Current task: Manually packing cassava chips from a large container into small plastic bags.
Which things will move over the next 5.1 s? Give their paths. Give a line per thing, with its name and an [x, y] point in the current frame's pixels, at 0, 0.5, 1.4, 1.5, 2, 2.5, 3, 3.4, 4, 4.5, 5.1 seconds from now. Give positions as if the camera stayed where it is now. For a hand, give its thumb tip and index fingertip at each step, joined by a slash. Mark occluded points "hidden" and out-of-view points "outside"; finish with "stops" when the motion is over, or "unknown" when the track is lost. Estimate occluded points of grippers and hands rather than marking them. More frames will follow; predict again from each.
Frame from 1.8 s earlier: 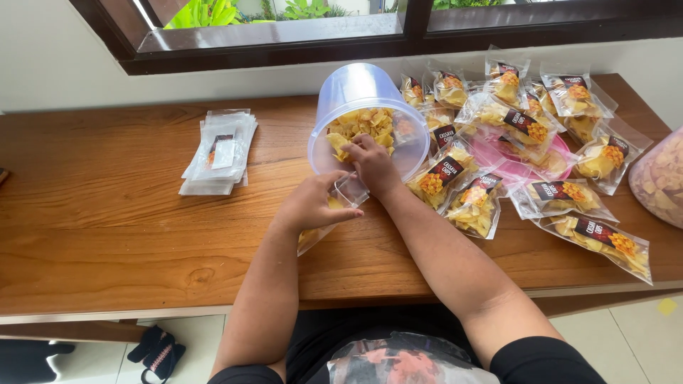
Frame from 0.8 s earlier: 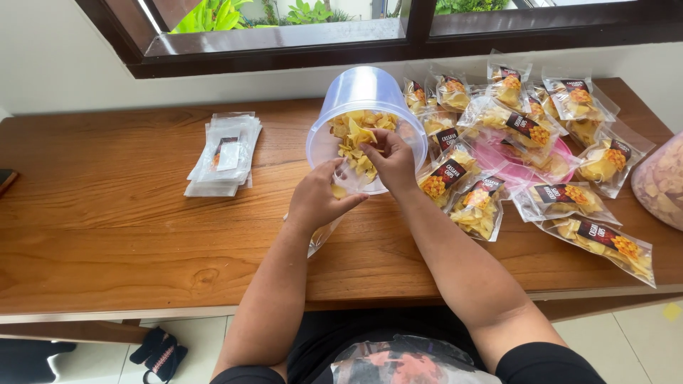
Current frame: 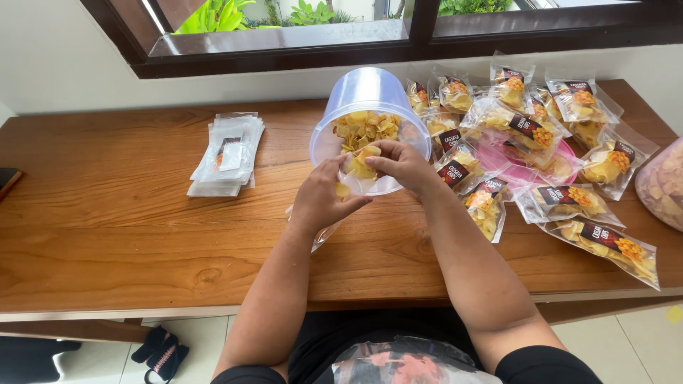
handful of cassava chips: [364, 161] [348, 175] hidden hidden hidden hidden hidden hidden hidden hidden hidden
handful of cassava chips: hidden hidden hidden hidden hidden hidden hidden [373, 152] [365, 164] [359, 181] hidden
left hand: [372, 202]/[346, 157] [371, 201]/[348, 157] [368, 216]/[363, 170] [370, 214]/[361, 167] [358, 188]/[333, 137] [365, 187]/[341, 144] [366, 188]/[342, 143] [379, 215]/[365, 157] [376, 203]/[350, 161] [379, 213]/[358, 167] [378, 203]/[354, 159]
right hand: [365, 161]/[360, 152] [358, 168]/[353, 166] [366, 193]/[355, 192] [367, 186]/[354, 182] [375, 188]/[370, 158] [369, 167]/[359, 143] [366, 156]/[365, 153] [371, 152]/[370, 145] [362, 174]/[366, 164] [371, 171]/[365, 166] [368, 169]/[358, 160]

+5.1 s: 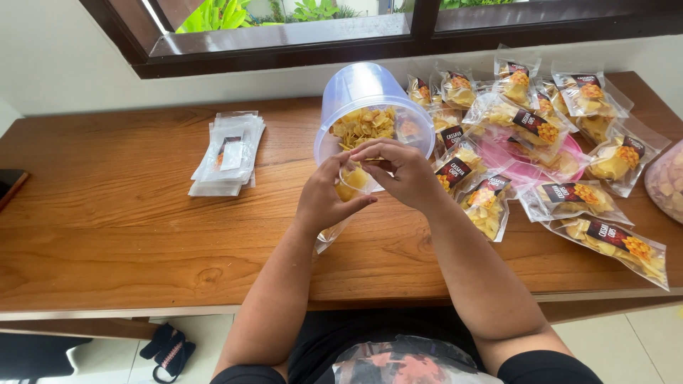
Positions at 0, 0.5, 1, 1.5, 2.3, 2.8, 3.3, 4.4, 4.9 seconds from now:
clear zip bag with cassava chips label: [344, 198] [343, 195] [335, 173] [353, 180] [361, 189] [354, 179] [311, 168] [321, 176] [331, 180]
left hand: [377, 202]/[352, 157] [378, 199]/[354, 150] [362, 180]/[319, 138] [338, 180]/[331, 132] [363, 185]/[350, 137] [364, 181]/[354, 155] [315, 161]/[301, 136] [334, 171]/[318, 147] [349, 182]/[336, 157]
right hand: [366, 167]/[356, 158] [357, 171]/[353, 163] [347, 182]/[349, 162] [367, 155]/[365, 161] [360, 156]/[359, 163] [383, 142]/[377, 149] [382, 167]/[380, 152] [362, 160]/[363, 150] [367, 145]/[369, 136]

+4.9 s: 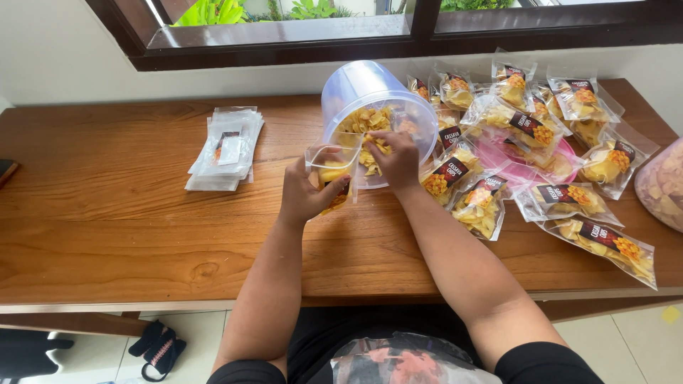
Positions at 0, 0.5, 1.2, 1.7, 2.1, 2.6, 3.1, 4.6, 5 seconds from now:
clear zip bag with cassava chips label: [333, 176] [337, 181] [338, 181] [338, 180] [339, 178] [347, 176] [348, 174] [312, 166] [337, 181]
handful of cassava chips: [377, 144] [383, 129] [386, 131] [386, 131] [390, 126] [375, 146] [367, 155] hidden hidden
small chip fragment: hidden hidden hidden hidden hidden [369, 285] [369, 285] [375, 192] hidden
left hand: [351, 178]/[339, 152] [354, 183]/[343, 156] [355, 182]/[345, 157] [355, 182]/[344, 157] [356, 184]/[347, 158] [363, 190]/[355, 162] [364, 187]/[353, 160] [304, 149]/[301, 133] [349, 174]/[342, 149]
right hand: [367, 143]/[370, 134] [386, 127]/[390, 124] [390, 127]/[396, 126] [392, 126]/[397, 128] [387, 125]/[395, 125] [376, 149]/[383, 141] [380, 150]/[378, 145] [380, 199]/[381, 194] [380, 143]/[378, 118]

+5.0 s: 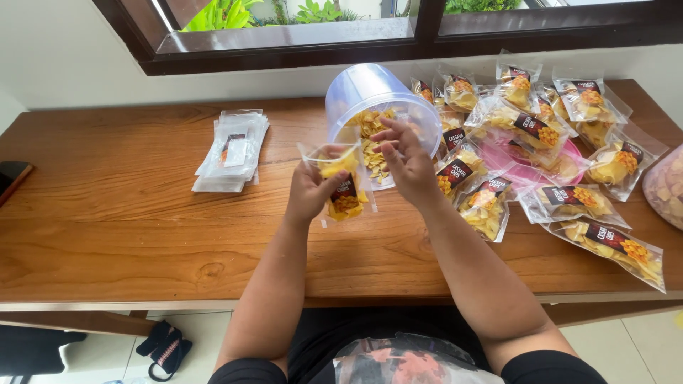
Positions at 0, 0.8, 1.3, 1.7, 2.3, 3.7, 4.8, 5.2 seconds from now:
clear zip bag with cassava chips label: [340, 183] [348, 187] [355, 187] [352, 189] [358, 190] [354, 192] [366, 194] [364, 194]
left hand: [352, 177]/[346, 152] [337, 158]/[354, 144] [337, 158]/[356, 148] [328, 161]/[353, 145] [354, 173]/[357, 154] [352, 169]/[352, 168] [349, 168]/[347, 163] [345, 166]/[342, 167]
right hand: [383, 145]/[381, 121] [367, 158]/[366, 157] [368, 155]/[370, 160] [363, 162]/[373, 168] [360, 167]/[364, 166] [356, 172]/[358, 168] stops

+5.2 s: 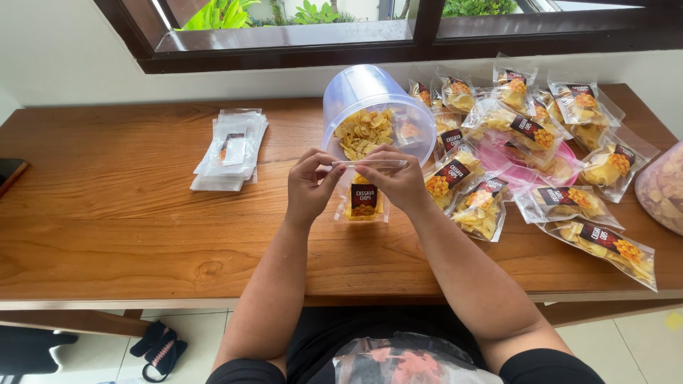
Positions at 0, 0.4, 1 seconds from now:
clear zip bag with cassava chips label: [364, 192] [358, 188] [336, 179]
left hand: [345, 164]/[342, 165] [338, 159]/[336, 163] [295, 151]/[298, 148]
right hand: [357, 170]/[358, 164] [367, 160]/[360, 162] [341, 226]/[339, 183]

